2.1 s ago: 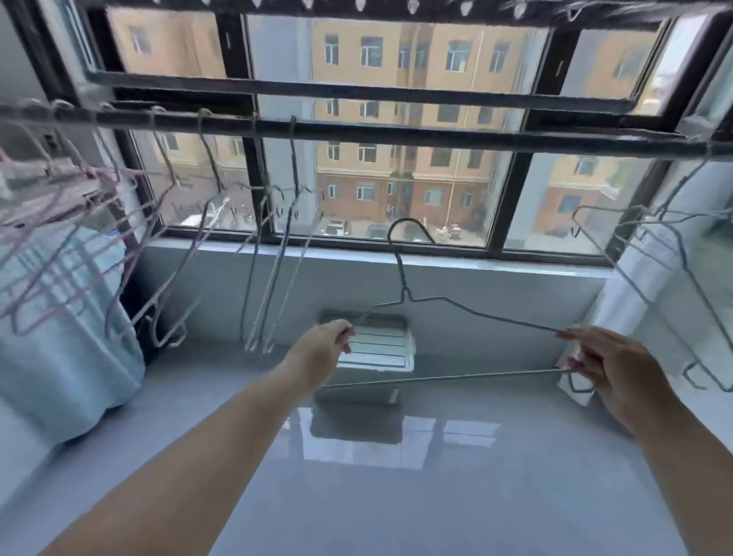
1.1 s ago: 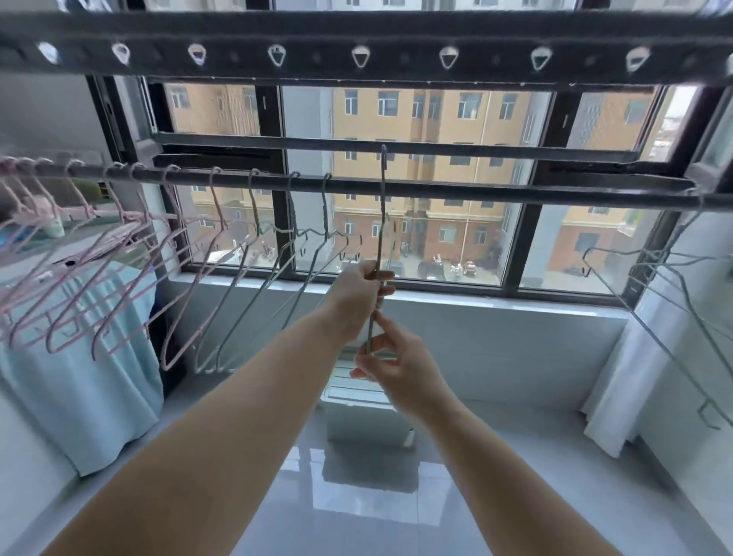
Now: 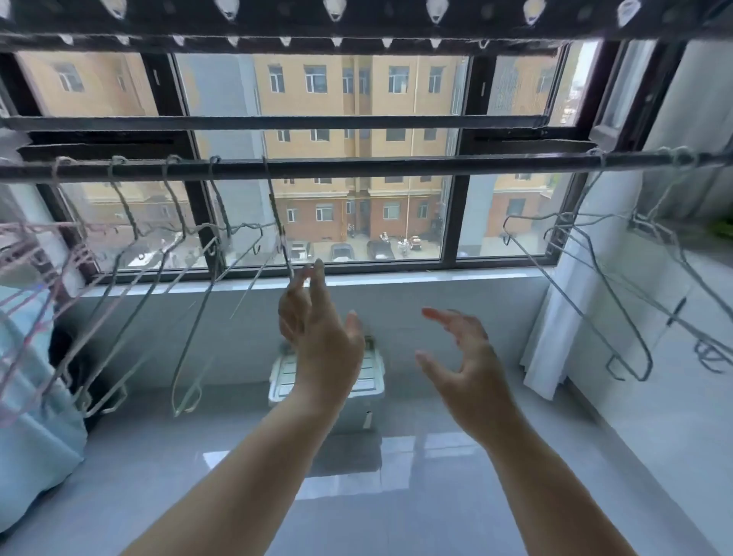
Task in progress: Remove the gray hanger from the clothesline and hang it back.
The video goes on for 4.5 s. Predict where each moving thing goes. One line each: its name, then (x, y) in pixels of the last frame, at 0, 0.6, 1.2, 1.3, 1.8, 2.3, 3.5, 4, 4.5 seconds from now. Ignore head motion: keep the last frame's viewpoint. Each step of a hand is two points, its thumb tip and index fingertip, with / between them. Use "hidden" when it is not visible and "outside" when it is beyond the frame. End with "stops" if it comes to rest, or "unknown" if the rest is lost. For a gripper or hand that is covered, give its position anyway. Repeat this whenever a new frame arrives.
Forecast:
gray wire hanger: (582, 281) (582, 281) (521, 266) (494, 258) (352, 267) (317, 271) (321, 291) stops
gray wire hanger: (664, 287) (664, 287) (664, 287) (664, 287) hidden hidden (686, 235) (507, 353) (456, 350)
left hand: (346, 315)/(317, 261) (592, 320)/(572, 293) (515, 283)/(504, 266) (487, 276)/(478, 259) (361, 302)/(361, 281) (330, 322)/(329, 296) (668, 284)/(654, 263) (409, 357)/(374, 325) (407, 379)/(425, 380)
right hand: (415, 354)/(416, 309) (603, 332)/(609, 315) (517, 310)/(503, 299) (484, 310)/(470, 301) (349, 327)/(336, 324) (321, 352)/(308, 342) (672, 284)/(654, 284) (620, 329)/(606, 333) (553, 385)/(563, 353)

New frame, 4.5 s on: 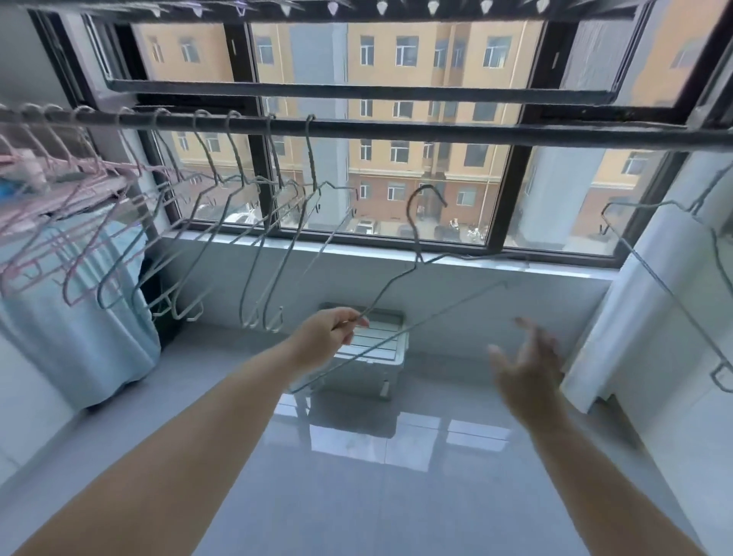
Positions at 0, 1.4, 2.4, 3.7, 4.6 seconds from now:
gray wire hanger: (401, 304) (369, 225) (402, 234) (650, 251) (662, 259)
gray wire hanger: (681, 275) (681, 275) (681, 275) (681, 275) (720, 261)
left hand: (352, 322)/(370, 326) (378, 258)/(356, 221) (413, 257)/(408, 240) (663, 301)/(659, 280) (708, 315)/(677, 276)
right hand: (494, 355)/(515, 328) (696, 291)/outside (703, 303)/outside (683, 315)/(658, 298) outside/(727, 283)

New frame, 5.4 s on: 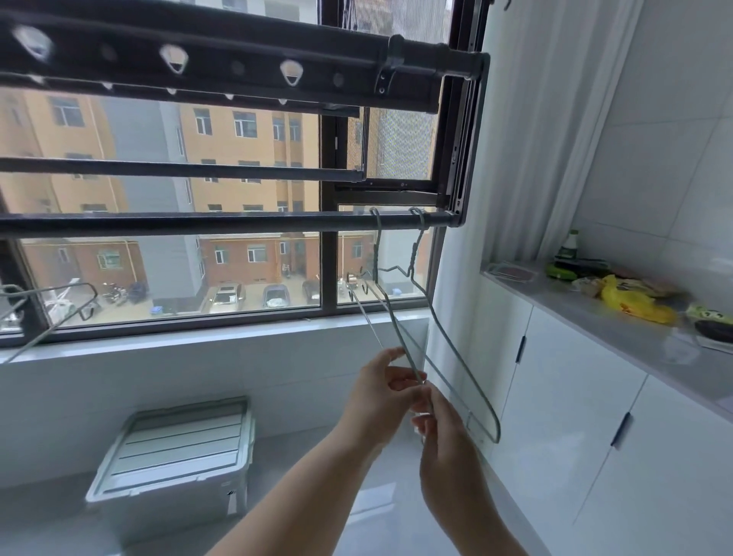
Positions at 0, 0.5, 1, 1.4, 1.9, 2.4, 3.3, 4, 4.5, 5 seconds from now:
gray wire hanger: outside outside outside outside outside outside outside outside outside (156, 356)
gray wire hanger: outside outside outside outside (24, 360) (282, 334) (290, 355) stops
gray wire hanger: (392, 327) (367, 325) (361, 341) stops
left hand: (427, 390)/(407, 350) (413, 389)/(388, 348) (47, 414)/(23, 364) outside (20, 446)/(21, 416) (297, 398)/(295, 376) (243, 415)/(240, 377) outside outside (173, 435)/(177, 401)
right hand: (427, 413)/(414, 375) (412, 409)/(397, 375) (206, 455)/(219, 407) outside outside (278, 413)/(264, 377) (284, 431)/(307, 390) outside outside (150, 472)/(123, 479)

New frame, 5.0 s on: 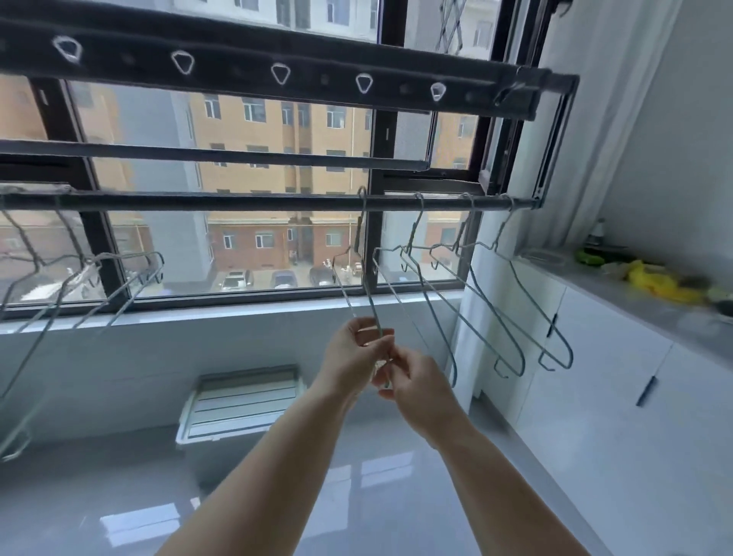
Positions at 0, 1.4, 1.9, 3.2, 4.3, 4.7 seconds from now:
gray wire hanger: (74, 327) (83, 315) (263, 302) (285, 312) stops
gray wire hanger: outside outside outside outside (185, 308) (179, 320)
left hand: (391, 340)/(380, 322) (64, 403)/(73, 374) (265, 375)/(269, 350) outside (200, 380)/(201, 362) (193, 399)/(193, 375)
right hand: (387, 358)/(369, 363) (47, 421)/(64, 379) (256, 387)/(251, 349) outside (194, 403)/(155, 398) (187, 413)/(161, 395)

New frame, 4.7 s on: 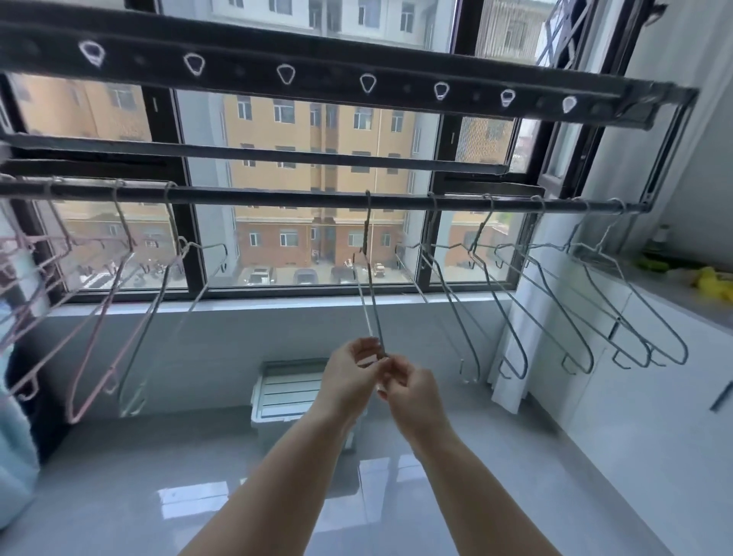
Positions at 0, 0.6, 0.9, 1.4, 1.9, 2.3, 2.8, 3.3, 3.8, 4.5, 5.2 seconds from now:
gray wire hanger: (441, 298) (441, 298) (441, 298) (441, 298) (441, 298) (441, 298) (441, 298) (441, 298) (441, 298) (440, 289) (460, 280)
gray wire hanger: (369, 298) (351, 297) (351, 297) (351, 297) (351, 297) (351, 297) (351, 297) (369, 297) (394, 292) (402, 303) (402, 303)
gray wire hanger: (166, 315) (166, 315) (159, 289) (263, 285) (277, 289) (277, 290) (297, 300) (324, 300) (350, 295) (342, 297) (363, 289)
left hand: (391, 362)/(379, 343) (167, 326)/(164, 301) (168, 347)/(173, 320) (286, 335)/(280, 319) (304, 339)/(301, 313) (310, 337)/(305, 312) (323, 348)/(318, 318) (346, 352)/(335, 317) (374, 342)/(358, 312) (361, 345)/(350, 310) (384, 330)/(363, 292)
right hand: (381, 374)/(364, 358) (173, 376)/(199, 349) (144, 374)/(141, 371) (268, 365)/(257, 352) (292, 363)/(280, 355) (301, 360)/(287, 356) (340, 348)/(352, 325) (387, 339)/(389, 323) (412, 335)/(409, 312) (457, 327)/(458, 312) (477, 309)/(479, 295)

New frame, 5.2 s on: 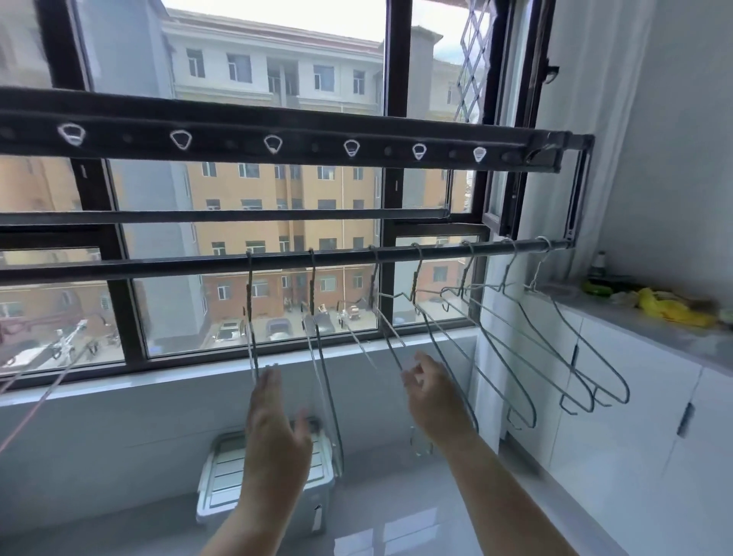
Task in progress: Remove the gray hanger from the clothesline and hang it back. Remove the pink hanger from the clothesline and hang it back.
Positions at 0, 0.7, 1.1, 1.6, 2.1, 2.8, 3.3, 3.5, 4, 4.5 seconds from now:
gray wire hanger: (387, 338) (394, 355) (394, 355) (394, 355) (393, 336) (405, 350) stops
gray wire hanger: (323, 373) (347, 360) (357, 352) (363, 351) (354, 351) (354, 358) (354, 358) (354, 358) (354, 358) hidden
gray wire hanger: (252, 350) (252, 350) (252, 350) (252, 350) (252, 350) (252, 350) (277, 357) (298, 357) (283, 362) (218, 377)
left hand: (299, 409)/(273, 366) (368, 405)/(373, 389) (376, 401)/(362, 369) (387, 409)/(370, 374) (382, 409)/(363, 372) (349, 391)/(323, 355) (284, 388)/(288, 369) (304, 380)/(295, 351) (296, 389)/(289, 355) (10, 419)/outside
right hand: (407, 369)/(411, 352) (450, 369)/(441, 351) (462, 366)/(454, 343) (412, 361)/(418, 336) (419, 374)/(406, 358) (358, 373)/(353, 350) (283, 436)/(264, 409) (303, 427)/(281, 402) (298, 430)/(283, 406) (204, 437)/(218, 395)

